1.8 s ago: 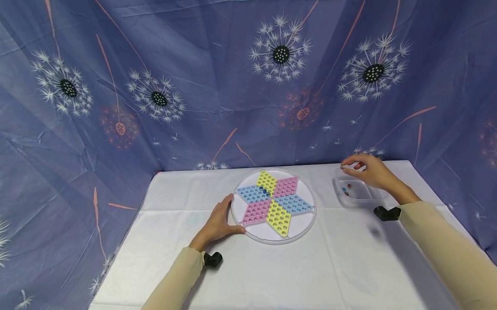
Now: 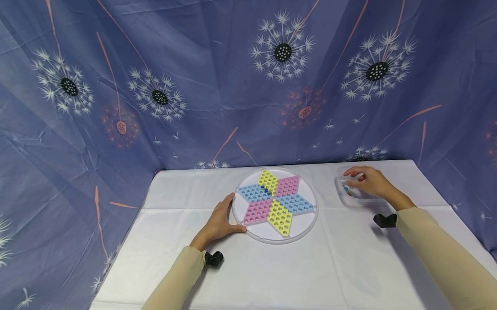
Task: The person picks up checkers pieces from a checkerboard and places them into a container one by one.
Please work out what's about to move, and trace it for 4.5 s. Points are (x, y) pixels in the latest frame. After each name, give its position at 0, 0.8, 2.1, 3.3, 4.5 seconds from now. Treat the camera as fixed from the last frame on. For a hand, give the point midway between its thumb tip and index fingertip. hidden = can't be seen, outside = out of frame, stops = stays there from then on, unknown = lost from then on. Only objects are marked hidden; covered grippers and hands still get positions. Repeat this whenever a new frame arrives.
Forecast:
right hand: (349, 179) (350, 178) (327, 163) (289, 171) (271, 184)

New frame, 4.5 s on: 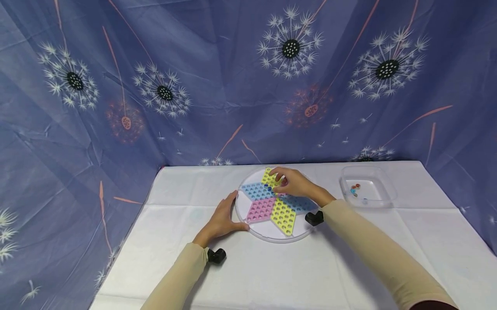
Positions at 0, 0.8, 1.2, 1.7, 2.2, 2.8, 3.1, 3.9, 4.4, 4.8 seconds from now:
teal glass marble: (273, 192) (273, 192) (273, 192) (274, 192) (274, 192) (274, 186) (276, 181) (278, 180) (290, 176) (312, 171)
right hand: (276, 183) (277, 193) (278, 194) (278, 194) (278, 194) (280, 187) (281, 182) (283, 181) (296, 178) (317, 173)

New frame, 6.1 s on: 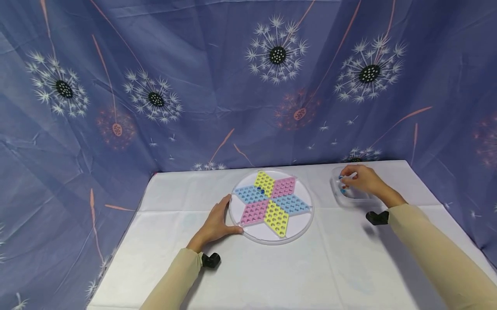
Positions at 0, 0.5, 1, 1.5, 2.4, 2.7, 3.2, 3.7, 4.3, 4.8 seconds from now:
right hand: (345, 179) (344, 181) (343, 179) (344, 175) (337, 168) (328, 167) (300, 167) (276, 172) (264, 185) (266, 192)

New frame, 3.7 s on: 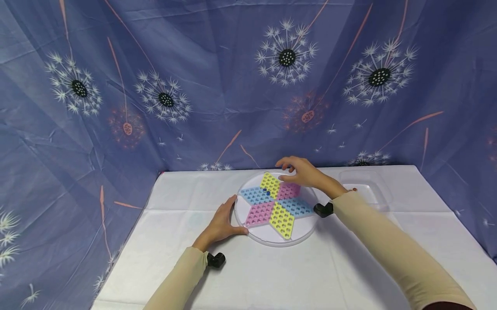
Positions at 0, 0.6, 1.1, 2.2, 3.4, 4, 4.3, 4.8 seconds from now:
dark blue marble: (268, 193) (268, 193) (268, 193) (268, 192) (270, 191) (270, 179) (270, 172) (270, 173)
right hand: (282, 173) (270, 187) (272, 194) (273, 194) (274, 193) (274, 180) (274, 175) (275, 176)

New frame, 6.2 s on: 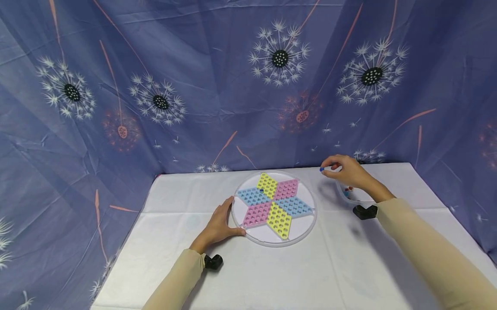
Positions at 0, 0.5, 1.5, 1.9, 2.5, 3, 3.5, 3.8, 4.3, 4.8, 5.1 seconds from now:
dark blue marble: (322, 169) (343, 170) (345, 179) (344, 180) (342, 189) stops
right hand: (327, 171) (348, 171) (349, 180) (349, 181) (349, 177) (348, 176) (342, 171) (336, 167) (326, 161) (316, 162) (306, 163)

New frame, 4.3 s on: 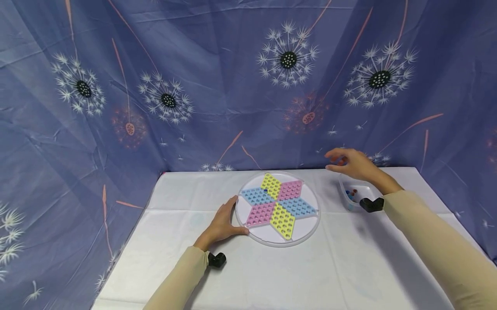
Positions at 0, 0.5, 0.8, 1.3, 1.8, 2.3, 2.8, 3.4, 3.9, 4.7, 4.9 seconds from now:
right hand: (331, 163) (321, 163) (312, 165) (291, 168) (277, 171) (271, 181) (269, 190) stops

